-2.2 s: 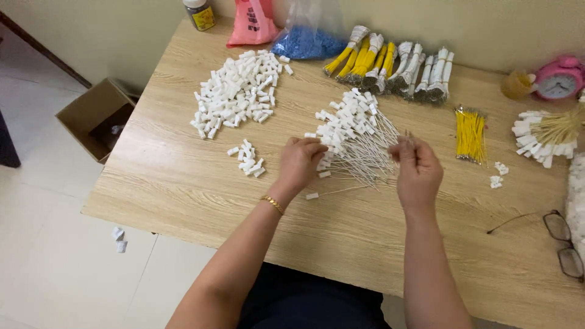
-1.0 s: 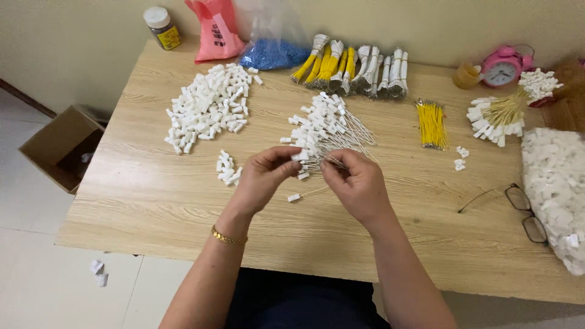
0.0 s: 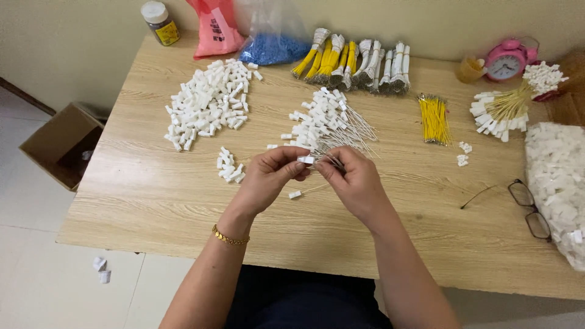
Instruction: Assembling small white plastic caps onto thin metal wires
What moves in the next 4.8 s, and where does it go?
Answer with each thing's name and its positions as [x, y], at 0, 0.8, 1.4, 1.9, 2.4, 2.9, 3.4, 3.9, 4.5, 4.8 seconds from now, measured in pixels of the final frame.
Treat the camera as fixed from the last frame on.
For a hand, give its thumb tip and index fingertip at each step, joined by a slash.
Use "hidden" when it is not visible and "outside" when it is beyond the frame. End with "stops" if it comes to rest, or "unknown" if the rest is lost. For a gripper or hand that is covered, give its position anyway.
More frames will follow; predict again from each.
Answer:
bunch of thin white wires: [333, 161] [351, 144] [337, 155] [329, 164] [331, 163] [334, 160] [330, 161] stops
left hand: [300, 165]/[305, 152] [298, 159]/[299, 151] [226, 148]/[221, 147] [302, 159]/[303, 149] [305, 159]/[305, 153] [306, 158]/[306, 158] [304, 161]/[307, 156] [291, 159]/[295, 151] [294, 159]/[298, 152] [294, 157]/[300, 151]
right hand: [320, 165]/[322, 162] [346, 141]/[342, 145] [332, 156]/[331, 154] [321, 166]/[320, 164] [322, 165]/[321, 163] [327, 158]/[324, 157] [316, 164]/[317, 161] [320, 164]/[321, 163] [316, 164]/[319, 161] [314, 164]/[315, 163]

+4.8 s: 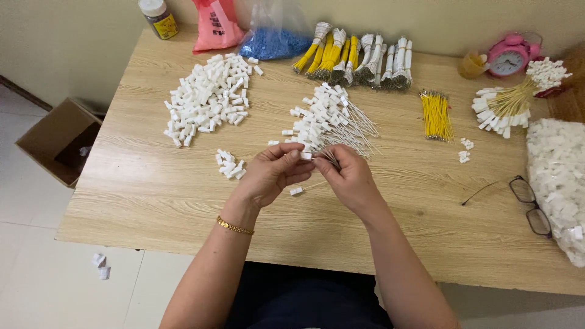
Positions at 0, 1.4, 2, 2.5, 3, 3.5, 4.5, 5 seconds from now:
bunch of thin white wires: [330, 157] [336, 151] [332, 157] [331, 156] [331, 155] [331, 159] [327, 157] [325, 145]
white plastic cap: [306, 155] [314, 177] stops
left hand: [297, 153]/[302, 147] [233, 155]/[225, 153] [303, 155]/[305, 145] [310, 152]/[310, 148] [301, 149]/[304, 145] [301, 148]/[306, 148] [306, 149]/[311, 149] [236, 145]/[225, 141]
right hand: [317, 160]/[318, 159] [328, 153]/[328, 148] [323, 158]/[322, 157] [319, 160]/[323, 151] [320, 159]/[321, 156] [320, 162]/[322, 160] [318, 161]/[319, 159] [321, 150]/[319, 148]

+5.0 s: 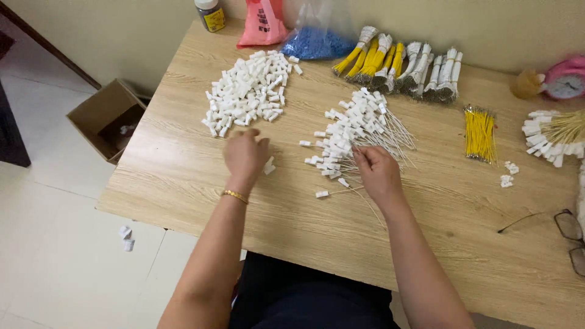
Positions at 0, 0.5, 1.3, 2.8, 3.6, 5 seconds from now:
bunch of thin white wires: [360, 152] [366, 149] [363, 167] [364, 164] [361, 164] [359, 160]
left hand: [270, 141]/[259, 136] [265, 143]/[258, 142] [347, 157]/[347, 154] [341, 154]/[338, 143] [341, 155]/[338, 148] [326, 148]/[329, 139]
right hand: [356, 156]/[354, 154] [366, 154]/[365, 145] [357, 168]/[355, 164] [353, 165]/[355, 163] [351, 165]/[351, 164] [352, 160]/[350, 158]

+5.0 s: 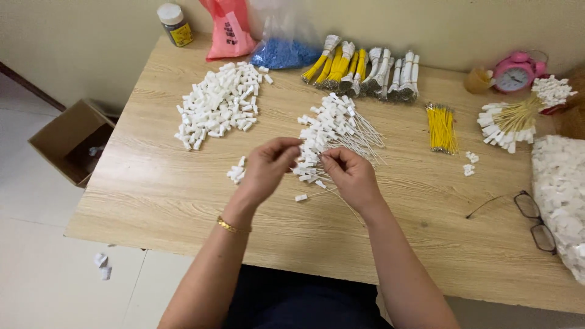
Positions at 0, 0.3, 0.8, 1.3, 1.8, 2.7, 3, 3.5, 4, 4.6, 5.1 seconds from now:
white plastic cap: [301, 147] [314, 154] [308, 152] [307, 153] [311, 154] [318, 152] hidden hidden hidden hidden hidden
left hand: [298, 150]/[300, 141] [314, 153]/[315, 154] [305, 152]/[309, 143] [300, 148]/[300, 145] [305, 148]/[302, 149] [314, 146]/[307, 150] [290, 147]/[276, 134] [242, 162]/[236, 161] [313, 161]/[318, 154] [306, 150]/[309, 149] [304, 149]/[310, 150]
right hand: [323, 159]/[321, 158] [328, 161]/[325, 159] [325, 165]/[327, 162] [321, 163]/[325, 161] [323, 163]/[327, 163] [324, 157]/[326, 158] [322, 151]/[324, 150] [336, 153]/[334, 149] [330, 168]/[326, 163] [329, 161]/[324, 159] [330, 159]/[330, 158]

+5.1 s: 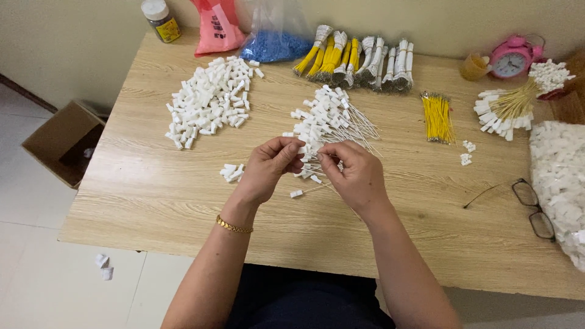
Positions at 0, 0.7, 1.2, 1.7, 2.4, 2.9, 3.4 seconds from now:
left hand: [295, 145]/[301, 145] [297, 146]/[304, 147] [294, 145]/[302, 146] [295, 145]/[302, 147] [298, 147]/[303, 149] [300, 146]/[305, 148] [251, 169]/[242, 153]
right hand: [321, 154]/[321, 153] [322, 155]/[320, 152] [322, 156]/[323, 156] [324, 156]/[323, 155] [317, 157]/[317, 157] [314, 156]/[314, 158] [301, 167]/[312, 143]

